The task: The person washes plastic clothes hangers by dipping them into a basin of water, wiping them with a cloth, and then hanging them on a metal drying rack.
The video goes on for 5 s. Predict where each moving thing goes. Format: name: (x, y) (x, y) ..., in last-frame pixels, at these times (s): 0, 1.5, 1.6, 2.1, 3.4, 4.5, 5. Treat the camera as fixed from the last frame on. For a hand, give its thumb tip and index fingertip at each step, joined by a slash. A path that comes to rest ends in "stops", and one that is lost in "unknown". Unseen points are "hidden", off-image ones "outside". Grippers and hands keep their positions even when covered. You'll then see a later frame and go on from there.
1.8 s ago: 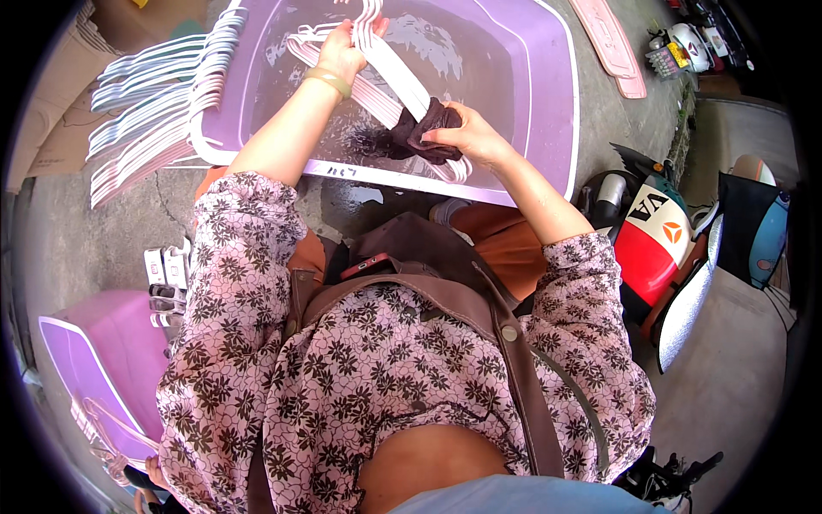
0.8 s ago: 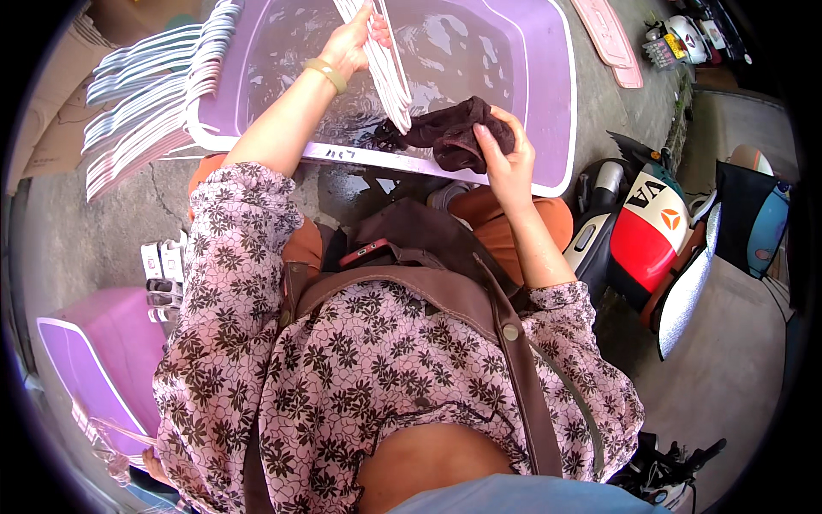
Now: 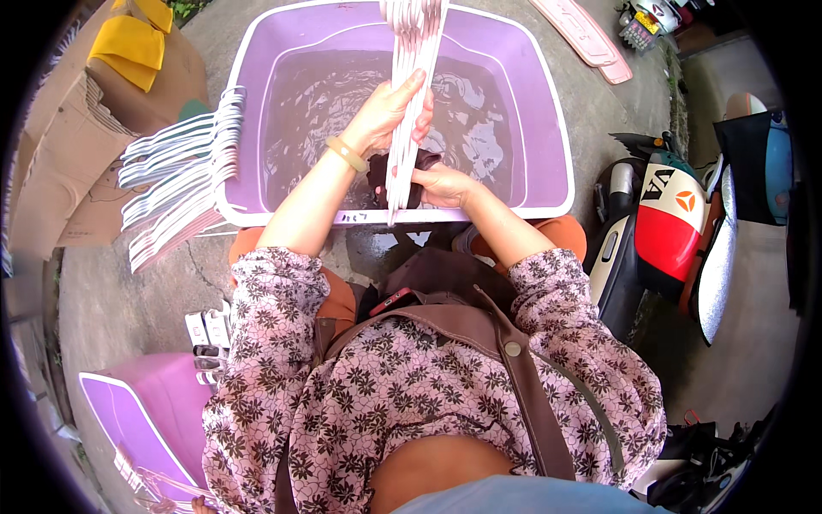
bunch of pale pink plastic hangers: (408, 96) (421, 120) (426, 119) (427, 106) (420, 136) (355, 132) (362, 120)
dark brown cloth: (401, 177) (404, 190) (381, 187) (380, 135) (433, 80) (462, 112) (480, 127)
left hand: (418, 70)/(428, 104) (452, 123)/(468, 116) (459, 127)/(475, 120) (453, 116)/(462, 128) (443, 117)/(429, 140) (359, 181)/(361, 175) (383, 119)/(381, 127)
right hand: (399, 170)/(382, 166) (406, 159)/(390, 163) (407, 166)/(393, 167) (400, 116)/(387, 123) (444, 84)/(442, 66) (460, 161)/(458, 159) (480, 102)/(477, 110)

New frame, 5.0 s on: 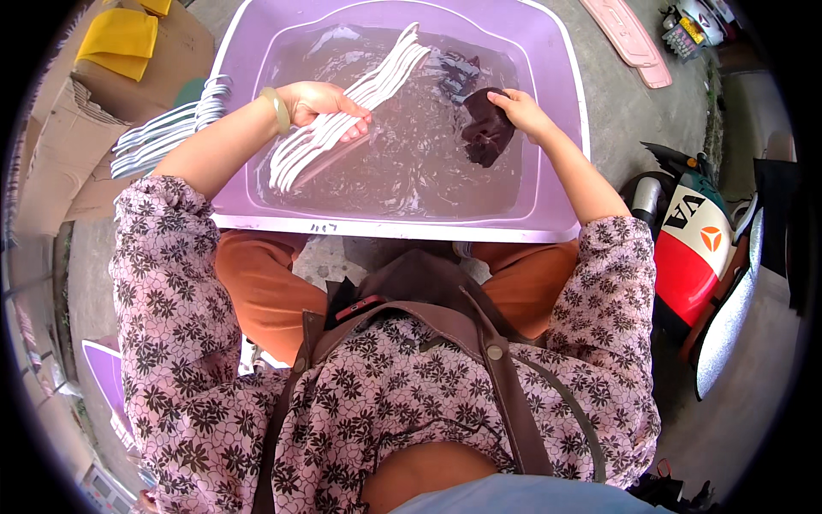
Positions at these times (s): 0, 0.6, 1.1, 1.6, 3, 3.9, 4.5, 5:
bunch of pale pink plastic hangers: (344, 113) (356, 126) (434, 140) (402, 87) (439, 123) (398, 127) (388, 159) (336, 189)
dark brown cloth: (485, 125) (543, 108) (572, 120) stops
single pink plastic hanger: (200, 222) (200, 222) (200, 222) (200, 222) (200, 222) (168, 237) hidden hidden
left hand: (368, 113)/(366, 122) (365, 137)/(374, 140) (462, 147)/(464, 147) (418, 72)/outside (181, 173)/(181, 165) (103, 46)/(108, 78) outside/(299, 21) (202, 191)/(198, 180)
right hand: (489, 95)/(488, 103) (596, 89)/(591, 96) (440, 77)/(425, 84) (385, 61)/(379, 55) (432, 104)/(437, 107) (372, 87)/(374, 90) (331, 110)/(338, 102) (292, 147)/(294, 144)

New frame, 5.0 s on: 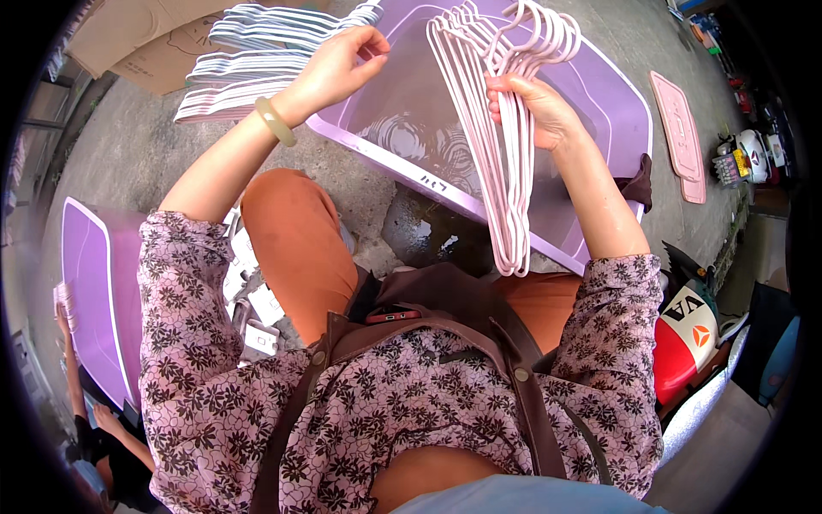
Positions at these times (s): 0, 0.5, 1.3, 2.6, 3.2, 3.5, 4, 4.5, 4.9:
bunch of pale pink plastic hangers: (498, 128) (405, 191) (430, 226) (430, 219) (344, 186) (305, 165) (289, 136) (207, 69) (265, 125)
second bunch of pale pink plastic hangers: (234, 103) (234, 103) (327, 208) (328, 221) (240, 188) (245, 178) hidden hidden hidden
left hand: (383, 61)/(381, 52) (291, 213)/(283, 182) (389, 220)/(391, 206) (357, 244)/(346, 239) (269, 171)/(261, 178) (231, 132)/(234, 139) (212, 105)/(214, 118) (116, 62)/(119, 64) (230, 119)/(187, 126)
right hand: (492, 80)/(485, 80) (388, 185)/(387, 184) (413, 233)/(415, 229) (414, 225)/(418, 224) (324, 184)/(322, 181) (304, 156)/(299, 161) (274, 100)/(261, 130) (219, 45)/(197, 76) (261, 103)/(236, 119)

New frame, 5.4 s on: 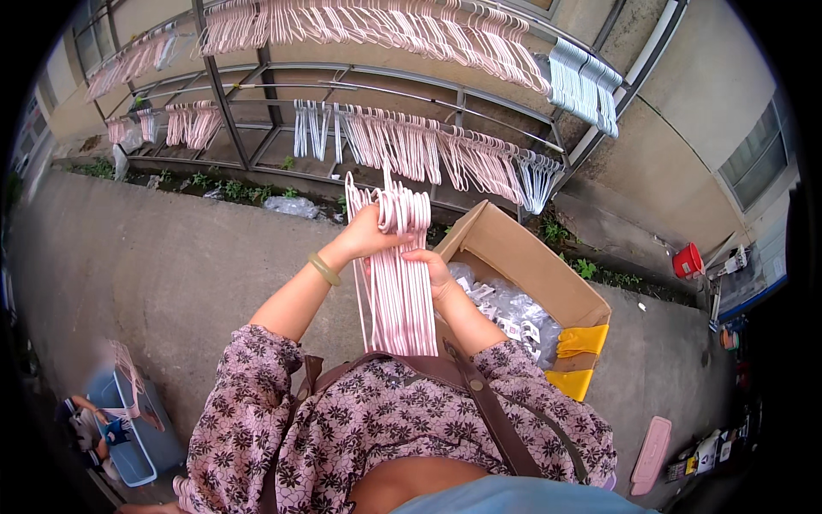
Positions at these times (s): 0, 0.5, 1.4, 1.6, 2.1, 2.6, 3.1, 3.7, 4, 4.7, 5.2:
bunch of pale pink plastic hangers: (398, 267) (381, 252) (354, 238) (370, 239) (401, 243) (484, 258) (515, 254) (571, 215) (614, 209) (609, 204) (594, 190)
small bunch of a few pink hangers: hidden hidden hidden hidden hidden (519, 262) (561, 239) (637, 195) (676, 187) (636, 156) (609, 138)
left hand: (408, 239)/(408, 219) (393, 227)/(393, 209) (377, 224)/(377, 210) (382, 222)/(382, 210) (423, 236)/(426, 223) (503, 220)/(504, 214) (532, 226)/(531, 220) (593, 205)/(591, 201) (633, 217)/(634, 212) (626, 209)/(625, 204) (611, 195)/(609, 190)
right hand: (407, 256)/(376, 255) (384, 237)/(372, 234) (360, 232)/(361, 226) (374, 228)/(372, 225) (413, 243)/(407, 233) (503, 234)/(498, 249) (563, 228)/(550, 232) (643, 187)/(640, 205) (689, 177)/(690, 194) (632, 130)/(633, 140) (601, 115)/(601, 117)

